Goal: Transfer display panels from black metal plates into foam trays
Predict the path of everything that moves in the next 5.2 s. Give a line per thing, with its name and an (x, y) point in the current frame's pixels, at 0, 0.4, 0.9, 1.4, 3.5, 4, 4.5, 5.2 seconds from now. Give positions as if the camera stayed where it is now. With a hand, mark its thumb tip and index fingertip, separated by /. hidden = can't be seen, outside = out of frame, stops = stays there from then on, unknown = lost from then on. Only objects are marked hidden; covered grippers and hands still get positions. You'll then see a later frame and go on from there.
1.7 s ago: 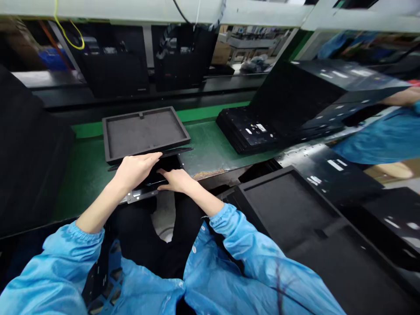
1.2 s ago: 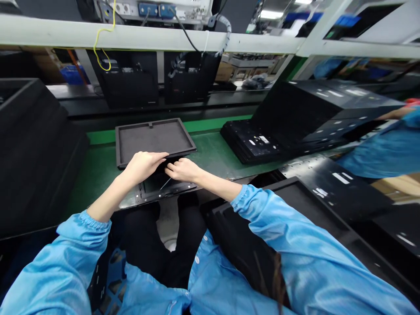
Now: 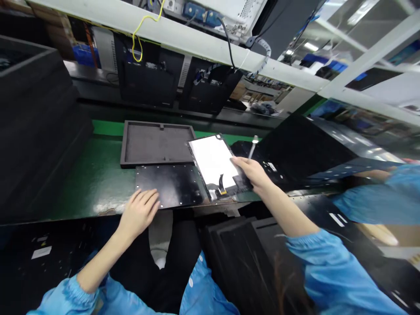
small metal pry tool: (253, 150) (209, 128) (187, 119) (208, 194) hidden (124, 248) (188, 218) (215, 208)
display panel with ribbon cable: (217, 164) (196, 139) (181, 143) stops
black metal plate fixture, white label: hidden hidden hidden hidden (24, 288) (30, 281) (102, 270) (172, 183)
left hand: (156, 204)/(158, 195) (134, 199)/(135, 188) (133, 198)/(135, 187) (142, 208)/(137, 193) (82, 248)/(63, 240) outside unknown
right hand: (230, 158)/(229, 162) (201, 132)/(205, 136) (187, 128)/(186, 132) (211, 199)/(211, 197) unknown

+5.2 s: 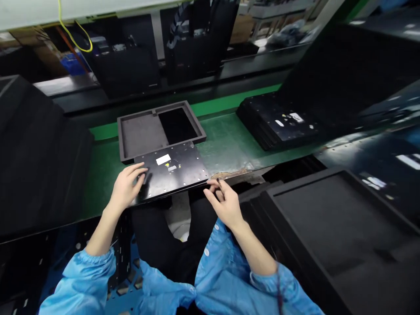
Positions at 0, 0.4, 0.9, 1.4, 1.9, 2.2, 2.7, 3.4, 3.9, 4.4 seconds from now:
small metal pry tool: (217, 186) (198, 196) (198, 193) (202, 190) (203, 188) (211, 180) hidden hidden (187, 199) (303, 212)
black metal plate fixture, white label: (171, 170) (170, 169) (170, 169) (170, 169) (169, 169) (164, 162) (162, 161) (158, 158) (155, 158) (169, 170)
display panel with ribbon cable: hidden hidden hidden hidden hidden (173, 177) (173, 177) (163, 181) (160, 181) (233, 174)
left hand: (143, 175)/(147, 169) (181, 155)/(177, 145) (181, 154)/(181, 147) (185, 160)/(183, 149) (181, 183)/(187, 174) (179, 169)/(181, 162) (177, 161)/(177, 156) (172, 157)/(174, 151) (171, 155)/(172, 150) (182, 186)/(189, 176)
right hand: (204, 191)/(204, 184) (201, 202)/(197, 206) (199, 199)/(195, 201) (206, 193)/(203, 198) (209, 193)/(210, 195) (210, 184)/(210, 182) (189, 187)/(187, 177) (174, 188)/(165, 173) (187, 181)/(183, 182) (278, 176)/(273, 173)

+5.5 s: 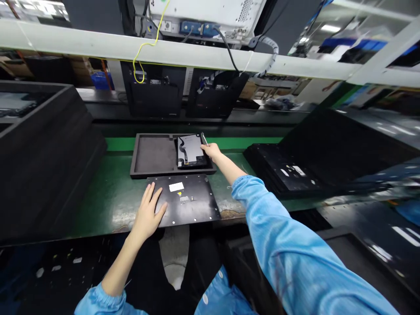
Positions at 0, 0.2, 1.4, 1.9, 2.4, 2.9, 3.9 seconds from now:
small metal pry tool: (205, 140) (209, 138) (230, 226) (230, 236) (231, 230) (214, 250) (183, 286)
black metal plate fixture, plain lid: hidden hidden (180, 238) (189, 245) (184, 237) (181, 210) hidden
black metal plate fixture, white label: (182, 199) (182, 199) (184, 228) (190, 247) (188, 236) (190, 204) (197, 232)
black metal plate fixture, yellow stickers: hidden hidden hidden (68, 299) (68, 299) (65, 295) (61, 291)
left hand: (165, 204)/(162, 189) (163, 202)/(159, 187) (152, 234)/(141, 225) (149, 248)/(151, 242) (149, 233)/(141, 225) (152, 197)/(150, 197) (76, 309)/(69, 308)
right hand: (201, 145)/(203, 146) (207, 145)/(206, 146) (225, 232)/(223, 231) (222, 244)/(216, 238) (224, 237)/(216, 238) (219, 210)/(213, 217) (179, 288)/(186, 295)

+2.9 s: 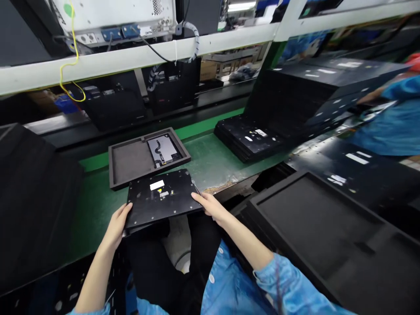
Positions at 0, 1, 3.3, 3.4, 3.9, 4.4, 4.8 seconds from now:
small metal pry tool: (202, 230) (187, 271) (197, 197) (194, 189) (182, 197) (189, 214) (192, 214)
black metal plate fixture, white label: (161, 198) (160, 219) (160, 219) (160, 219) (160, 219) (160, 219) hidden
black metal plate fixture, yellow stickers: outside outside (151, 213) (160, 196) (161, 189) stops
left hand: (133, 203)/(135, 204) outside unknown
right hand: (191, 194)/(192, 202) (182, 274)/(192, 278) (190, 201)/(188, 191) (196, 191)/(194, 184) (185, 196)/(186, 192) (194, 220)/(190, 224) (196, 220)/(191, 226)

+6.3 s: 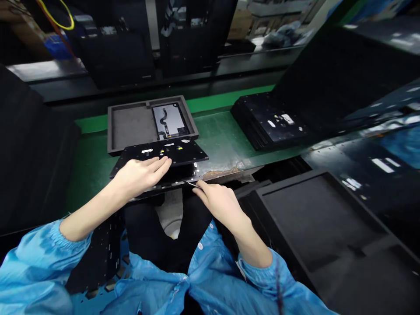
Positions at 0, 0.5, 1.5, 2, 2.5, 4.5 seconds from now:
small metal pry tool: (192, 184) (202, 198) (245, 258) (293, 191) (210, 142) (216, 198)
black metal plate fixture, yellow stickers: (159, 157) (157, 153) (156, 161) (156, 168) (139, 172) (139, 172)
display panel with ribbon cable: (176, 174) (162, 178) (192, 230) (239, 165) (171, 156) (128, 126)
left hand: (157, 170)/(170, 165) (154, 163)/(166, 157) (154, 178)/(169, 172) (157, 189)/(164, 181) (143, 191)/(129, 176) (130, 117)/(135, 120)
right hand: (194, 190)/(197, 188) (165, 186)/(163, 164) (221, 225)/(211, 221) (247, 181)/(252, 190) (185, 151)/(189, 150) (202, 199)/(194, 204)

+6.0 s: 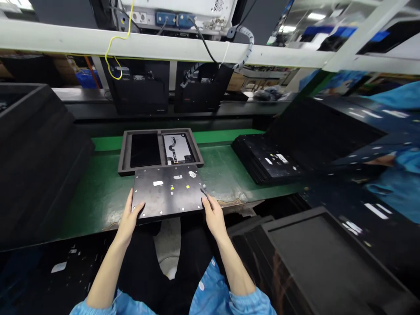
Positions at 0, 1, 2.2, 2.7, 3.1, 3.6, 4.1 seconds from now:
small metal pry tool: (204, 193) hidden (194, 237) (195, 234) (197, 231) (201, 224) (216, 225)
black metal plate fixture, white stickers: (59, 276) (55, 292) (58, 292) outside outside (182, 191) (177, 189)
left hand: (141, 200)/(132, 189) (90, 270)/(73, 273) (55, 282)/(54, 268) outside unknown

